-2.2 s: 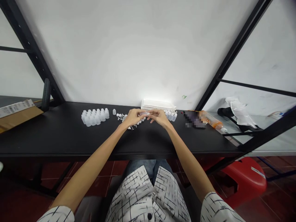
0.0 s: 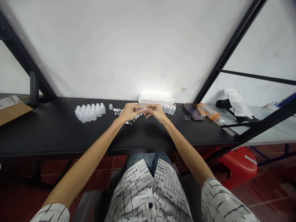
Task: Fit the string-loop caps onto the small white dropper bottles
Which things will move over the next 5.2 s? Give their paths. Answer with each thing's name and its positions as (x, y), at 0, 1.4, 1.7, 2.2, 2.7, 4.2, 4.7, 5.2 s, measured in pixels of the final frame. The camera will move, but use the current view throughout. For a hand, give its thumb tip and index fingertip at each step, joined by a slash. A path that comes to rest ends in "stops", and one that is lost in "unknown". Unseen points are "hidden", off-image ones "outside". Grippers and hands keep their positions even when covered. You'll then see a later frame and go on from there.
left hand: (144, 110)/(146, 109) (144, 111)/(144, 109) (144, 111)/(144, 110) (144, 110)/(141, 115) (145, 112)/(142, 117) (144, 112)/(145, 109) (143, 112)/(146, 110) (143, 111)/(146, 112)

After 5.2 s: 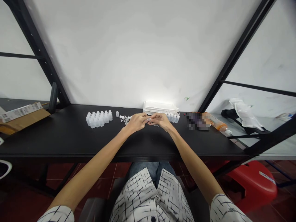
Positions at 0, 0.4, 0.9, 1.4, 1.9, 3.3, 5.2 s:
small white dropper bottle: (147, 118) (148, 118) (147, 117) (140, 113) (141, 113) (144, 118) (146, 119)
left hand: (147, 119)/(150, 120) (148, 119)/(150, 120) (149, 118)/(151, 114) (145, 110)/(145, 112) (145, 109)/(143, 114) (148, 114)/(145, 116) (148, 116)/(146, 119)
right hand: (149, 120)/(150, 119) (151, 120)/(151, 119) (152, 113)/(151, 115) (150, 119)/(148, 120) (148, 121)/(145, 120) (149, 118)/(149, 116) (146, 117)/(150, 122)

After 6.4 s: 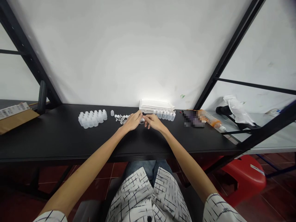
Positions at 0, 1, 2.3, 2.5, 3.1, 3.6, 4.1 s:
right hand: (142, 116)/(144, 122) (142, 115)/(145, 122) (146, 113)/(145, 113) (146, 114)/(146, 115) (149, 110)/(148, 111) stops

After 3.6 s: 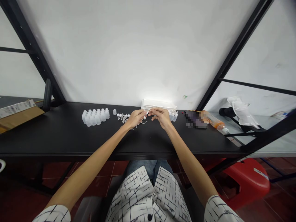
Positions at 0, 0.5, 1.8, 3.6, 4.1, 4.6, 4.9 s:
small white dropper bottle: (145, 115) (145, 115) (147, 115) (179, 117) stops
white string-loop cap: (148, 113) (148, 113) (150, 113) (179, 113) stops
right hand: (152, 110)/(151, 111) (151, 110)/(150, 111) (150, 110)/(150, 112) (178, 118)/(180, 112) (174, 119)/(174, 115) (174, 121)/(174, 118) (170, 119)/(172, 116)

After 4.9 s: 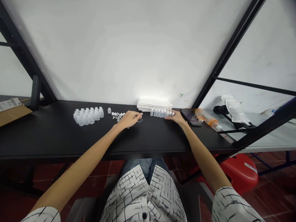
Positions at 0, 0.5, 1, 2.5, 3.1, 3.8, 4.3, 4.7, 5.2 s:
small white dropper bottle: (109, 110) (109, 110) (109, 110) hidden (118, 107) (136, 115) stops
white string-loop cap: hidden hidden hidden hidden (121, 118) (142, 112) (140, 114) stops
left hand: (142, 113)/(140, 121) (142, 113)/(140, 121) (142, 113)/(139, 120) (114, 102)/(114, 101) (119, 101)/(120, 100) (139, 115)/(142, 110) stops
right hand: (166, 117)/(168, 115) (166, 117)/(170, 116) (168, 117)/(168, 112) (143, 109)/(143, 109) (122, 119)/(120, 120) (145, 112)/(142, 113) (141, 113)/(140, 114) stops

